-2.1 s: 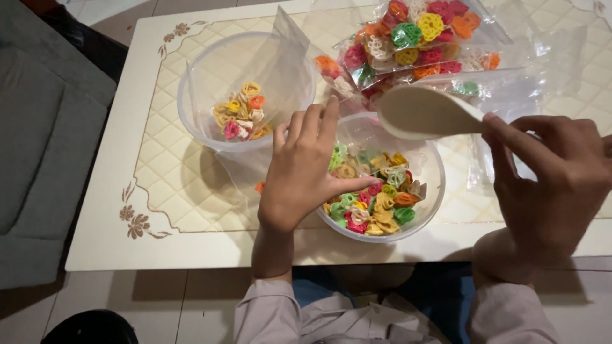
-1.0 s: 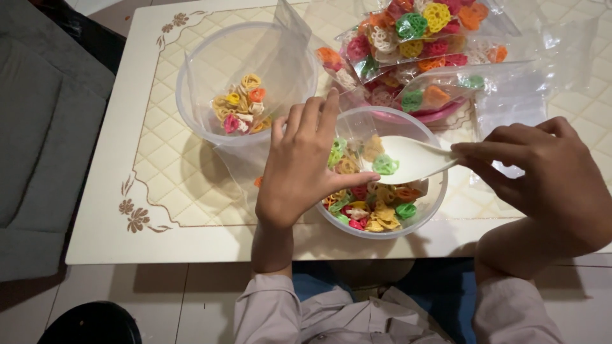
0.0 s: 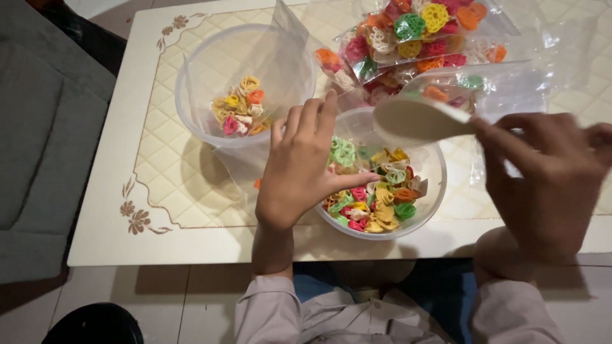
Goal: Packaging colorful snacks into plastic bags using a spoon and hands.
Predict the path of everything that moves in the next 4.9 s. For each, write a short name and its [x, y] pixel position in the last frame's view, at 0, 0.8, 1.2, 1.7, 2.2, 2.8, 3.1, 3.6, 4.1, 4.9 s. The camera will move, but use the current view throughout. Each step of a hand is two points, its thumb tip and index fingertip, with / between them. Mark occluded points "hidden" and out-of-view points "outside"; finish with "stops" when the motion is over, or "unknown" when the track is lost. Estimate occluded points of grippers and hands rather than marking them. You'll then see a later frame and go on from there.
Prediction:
white plastic spoon: [432, 120] [393, 162] [407, 161] [415, 155] [418, 167] [420, 167] [429, 144] [426, 139] [400, 160] [407, 169]
left hand: [381, 179]/[334, 94] [381, 179]/[336, 93] [378, 179]/[335, 99] [379, 181]/[334, 100] [380, 180]/[334, 99] [380, 180]/[335, 100] [380, 181]/[335, 101] [385, 185]/[346, 103] [387, 187]/[346, 100] [379, 181]/[334, 100]
right hand: [475, 122]/[474, 118] [437, 156]/[426, 147] [458, 161]/[448, 153] [474, 153]/[460, 142] [474, 167]/[460, 155] [482, 165]/[466, 150] [486, 145]/[477, 134] [478, 143]/[475, 136] [442, 150]/[429, 148] [457, 166]/[450, 157]

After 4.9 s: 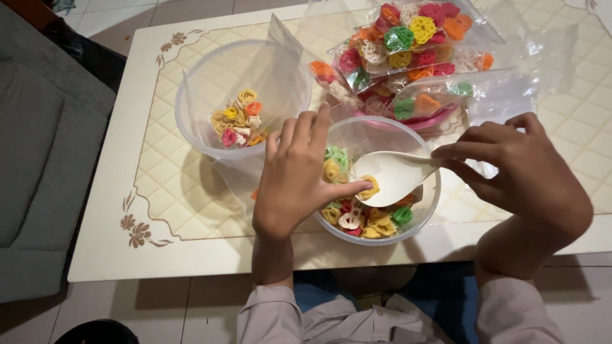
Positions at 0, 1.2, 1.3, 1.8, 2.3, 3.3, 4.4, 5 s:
white plastic spoon: [400, 174] [409, 128] [400, 126] [357, 200] [355, 202] [348, 206] stops
clear plastic bag of green, yellow, red and orange snacks: [333, 166] [339, 172] [338, 169] [323, 163] [351, 159] [369, 117] [383, 140] [382, 136]
left hand: [373, 186]/[327, 109] [382, 188]/[332, 103] [378, 183]/[326, 101] [369, 170]/[274, 91] [342, 149]/[307, 82] [376, 153]/[353, 159] [382, 185]/[390, 176] [370, 158]/[382, 162]
right hand: [448, 170]/[441, 161] [456, 136]/[459, 126] [445, 132]/[450, 124] [360, 204]/[360, 167] [405, 143]/[386, 151] [388, 141]/[385, 138] [397, 181]/[376, 149] [379, 160]/[357, 157]

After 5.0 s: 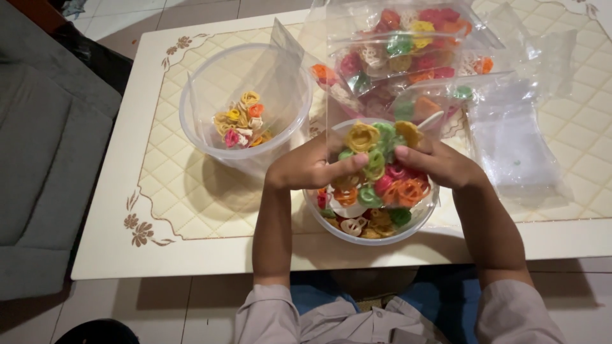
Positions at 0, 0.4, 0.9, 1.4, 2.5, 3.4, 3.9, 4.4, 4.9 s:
clear plastic bag of green, yellow, red and orange snacks: [384, 137] [383, 129] [381, 121] [380, 121] [386, 140] [385, 153] stops
left hand: [373, 157]/[385, 161] [380, 169]/[387, 156] [374, 142]/[384, 128] [368, 140]/[381, 138] [380, 185]/[371, 195] [382, 195]/[367, 203] [383, 203]/[367, 209] [384, 194]/[366, 201] [385, 195]/[366, 202]
right hand: [381, 159]/[360, 158] [386, 178]/[372, 144] [388, 145]/[363, 141] [390, 131]/[388, 106] [395, 199]/[399, 203] [382, 213]/[368, 203] [383, 213]/[370, 206] stops

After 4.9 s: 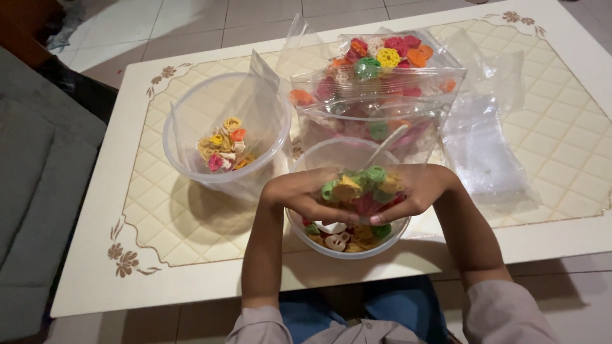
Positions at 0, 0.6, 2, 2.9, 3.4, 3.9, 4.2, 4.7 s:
clear plastic bag of green, yellow, red and orange snacks: [366, 168] [368, 170] [363, 174] [356, 171] [355, 168] [355, 169] [348, 163] [357, 169]
left hand: [365, 208]/[348, 216] [369, 209]/[349, 217] [363, 207]/[340, 215] [360, 215]/[332, 221] [359, 218]/[330, 222] [355, 217]/[333, 226] [354, 218]/[327, 229] [363, 216]/[317, 224]
right hand: [364, 223]/[355, 220] [366, 227]/[353, 219] [362, 226]/[352, 220] [360, 227]/[340, 215] [359, 225]/[343, 215] [357, 226]/[348, 220] [354, 211]/[345, 210] [354, 226]/[350, 224]

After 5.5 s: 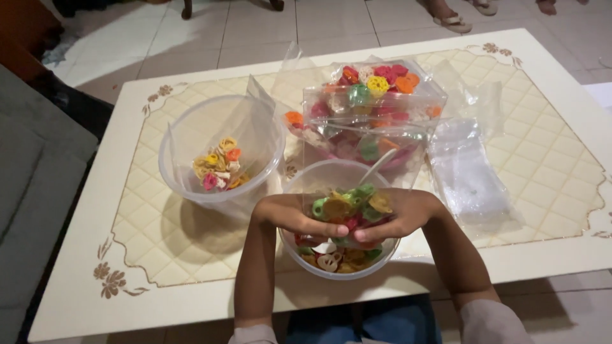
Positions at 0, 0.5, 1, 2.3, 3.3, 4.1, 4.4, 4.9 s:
clear plastic bag of green, yellow, red and orange snacks: [356, 186] [348, 155] [343, 161] [361, 154] [358, 156] [356, 171] [358, 175] [359, 176]
left hand: [358, 229]/[316, 244] [340, 177]/[340, 200] [331, 164]/[338, 169] [336, 177]/[338, 178] [345, 192]/[356, 182] [344, 196]/[354, 184] stops
right hand: [345, 240]/[351, 237] [362, 175]/[367, 200] [347, 170]/[349, 197] [379, 151]/[353, 151] [363, 166]/[360, 172] [365, 195]/[353, 172] [366, 203]/[354, 176] [369, 205]/[356, 176]

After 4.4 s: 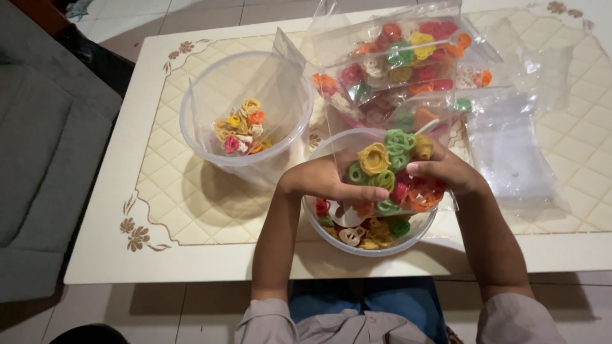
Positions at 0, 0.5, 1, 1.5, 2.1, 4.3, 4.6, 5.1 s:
clear plastic bag of green, yellow, red and orange snacks: [392, 146] [393, 147] [390, 150] [384, 165] [369, 130] [385, 141] [358, 133] [365, 141]
left hand: [380, 170]/[390, 157] [381, 170]/[390, 156] [380, 177]/[391, 163] [377, 171]/[387, 156] [373, 173]/[382, 157] [382, 179]/[391, 152] [371, 159]/[379, 137] [365, 168]/[369, 156]
right hand: [396, 178]/[385, 147] [400, 179]/[387, 148] [390, 181]/[375, 155] [387, 201]/[373, 187] [396, 130]/[395, 161] [448, 279]/[500, 260] [385, 159]/[400, 147] [394, 138]/[424, 129]

